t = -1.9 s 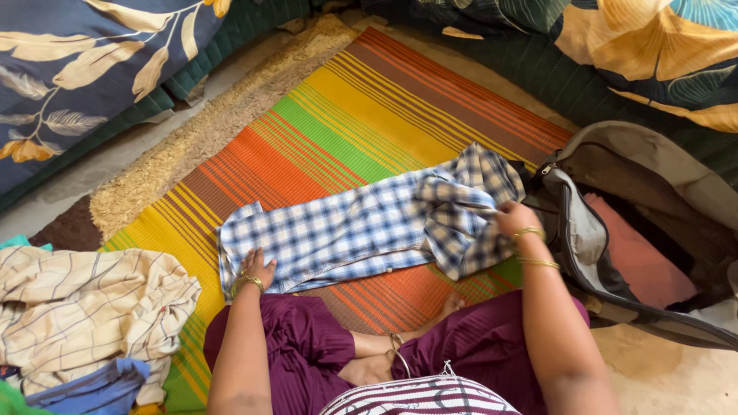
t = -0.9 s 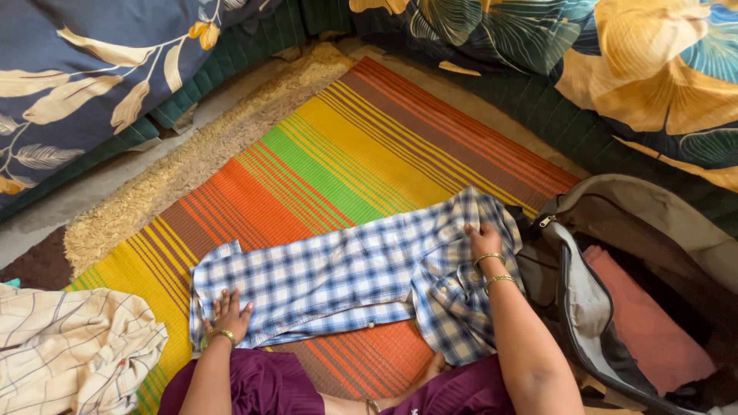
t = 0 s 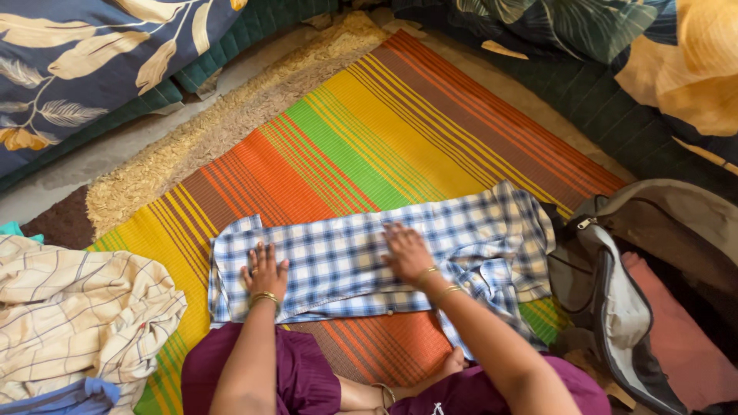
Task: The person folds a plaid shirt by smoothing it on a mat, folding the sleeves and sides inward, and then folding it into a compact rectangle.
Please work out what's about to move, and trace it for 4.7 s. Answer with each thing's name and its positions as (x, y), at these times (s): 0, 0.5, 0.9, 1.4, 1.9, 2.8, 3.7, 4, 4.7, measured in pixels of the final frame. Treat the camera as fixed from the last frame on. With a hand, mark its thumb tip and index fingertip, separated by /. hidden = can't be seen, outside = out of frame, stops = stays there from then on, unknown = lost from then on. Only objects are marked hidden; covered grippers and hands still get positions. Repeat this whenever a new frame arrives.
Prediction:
blue and white plaid shirt: (381, 259) (381, 260) (389, 259) (385, 250) (382, 249) (374, 250) (372, 246) (376, 248) (369, 251)
left hand: (286, 260)/(271, 243) (285, 263)/(268, 245) (285, 262)/(269, 244) (288, 252)/(272, 235) (256, 243)/(254, 223) (224, 240)/(220, 241) (195, 222)/(190, 222) (348, 255)/(344, 231) (259, 265)/(259, 239)
right hand: (388, 258)/(385, 230) (374, 228)/(382, 205) (472, 196)/(503, 181) (444, 207)/(467, 194) (403, 257)/(422, 238) (403, 259)/(421, 240) (402, 259)/(419, 240) (401, 257)/(419, 238) (400, 263)/(417, 245)

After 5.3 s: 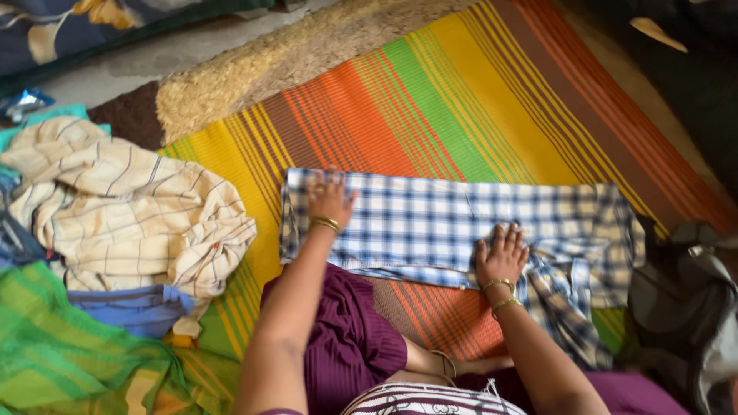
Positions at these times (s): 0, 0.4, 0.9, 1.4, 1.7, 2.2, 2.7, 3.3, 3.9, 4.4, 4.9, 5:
blue and white plaid shirt: (459, 231) (471, 234) (461, 233) (459, 235) (462, 233) (461, 236) (467, 231) (465, 226) (467, 225) (474, 227) stops
left hand: (360, 192)/(345, 171) (379, 218)/(368, 188) (378, 207)/(365, 183) (374, 207)/(362, 184) (376, 207)/(363, 183) (379, 206)/(365, 183) (386, 202)/(372, 179) (380, 195)/(365, 174) (511, 248)/(508, 218) (462, 243)/(449, 214) (410, 233)/(391, 207) (404, 230)/(383, 204)
right hand: (482, 242)/(501, 226) (384, 222)/(398, 196) (446, 201)/(468, 179) (537, 196)/(563, 181) (570, 188)/(601, 176) (574, 191)/(608, 182) (511, 233)/(535, 218) (530, 248)/(551, 233) stops

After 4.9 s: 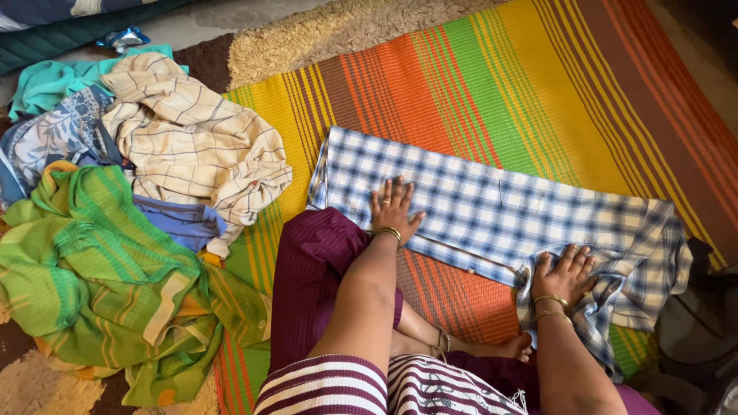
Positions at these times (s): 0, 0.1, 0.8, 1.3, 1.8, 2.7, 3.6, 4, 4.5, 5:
blue and white plaid shirt: (487, 221) (488, 224) (486, 224) (484, 223) (492, 235) (494, 234) (482, 220) (481, 220) (483, 219) (489, 227)
left hand: (422, 211)/(410, 183) (417, 207)/(402, 178) (372, 188)/(371, 179) (414, 235)/(421, 238) (358, 191)/(355, 198) (342, 170)/(327, 183) (342, 137)/(333, 143) (337, 124)/(328, 123) (334, 140)/(325, 150) (342, 209)/(326, 200)
right hand: (548, 253)/(576, 244) (546, 254)/(575, 244) (551, 249)/(584, 239) (483, 268)/(484, 260) (489, 269)/(493, 262) (478, 272)/(484, 272) (471, 263)/(480, 254) (472, 264)/(481, 256) (469, 259)/(479, 252) (474, 262)/(485, 253)

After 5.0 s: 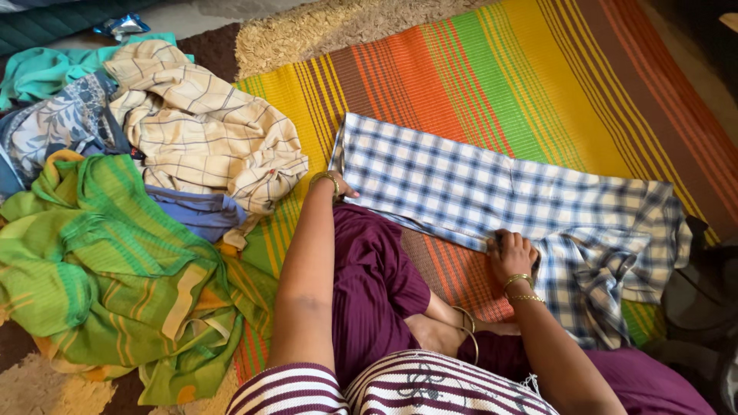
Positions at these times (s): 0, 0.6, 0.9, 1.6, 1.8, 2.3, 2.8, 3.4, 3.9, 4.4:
blue and white plaid shirt: (505, 207) (502, 209) (503, 203) (496, 201) (494, 200) (499, 192) (504, 200) (498, 197) (493, 199) (491, 197)
left hand: (359, 197)/(341, 189) (351, 193)/(335, 168) (472, 200)/(473, 170) (431, 175)/(423, 151) (405, 162)/(394, 140) (390, 143)/(375, 124) (390, 153)/(374, 132) (387, 152)/(371, 132) (382, 150)/(366, 129) (380, 144)/(359, 124)
right hand: (491, 243)/(499, 234) (495, 243)/(499, 240) (496, 242)/(499, 240) (492, 236)/(496, 235) (490, 237)/(495, 236) (499, 212)/(503, 218) (410, 163)/(419, 142) (534, 161)/(555, 152) (621, 178)/(653, 168) (625, 177)/(651, 168)

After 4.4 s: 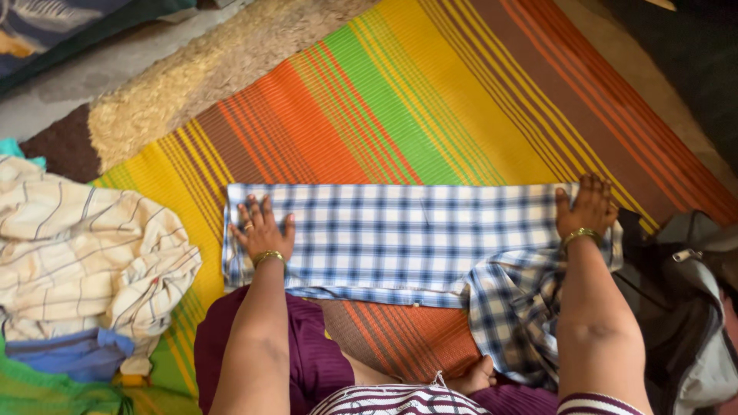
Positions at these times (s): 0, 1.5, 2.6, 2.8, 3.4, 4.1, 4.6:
blue and white plaid shirt: (421, 244) (428, 243) (443, 288) (441, 352) outside outside (444, 310)
left hand: (290, 214)/(264, 196) (308, 211)/(283, 191) (444, 323)/(447, 292) (524, 395)/(517, 339) outside outside (468, 326)/(459, 289)
right hand: (560, 191)/(587, 175) (547, 264)/(566, 253) (606, 333)/(607, 325) (562, 402)/(576, 389) outside outside (501, 302)/(505, 291)

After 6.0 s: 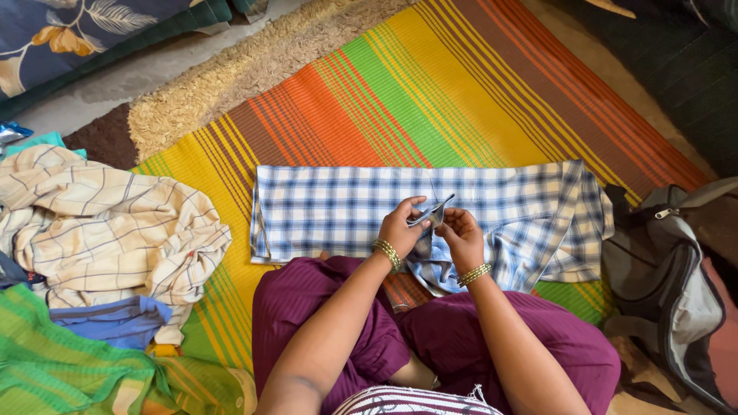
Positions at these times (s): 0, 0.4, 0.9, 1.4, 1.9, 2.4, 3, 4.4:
left hand: (430, 222)/(424, 199) (428, 223)/(429, 197) (427, 224)/(443, 204) (433, 226)/(451, 213) (430, 235)/(438, 205) (424, 230)/(437, 202) (427, 224)/(421, 193) (433, 233)/(433, 201)
right hand: (441, 225)/(445, 213) (441, 222)/(445, 214) (443, 222)/(439, 219) (450, 221)/(434, 226) (443, 227)/(440, 224) (437, 227)/(434, 224) (440, 220)/(441, 217) (440, 227)/(437, 231)

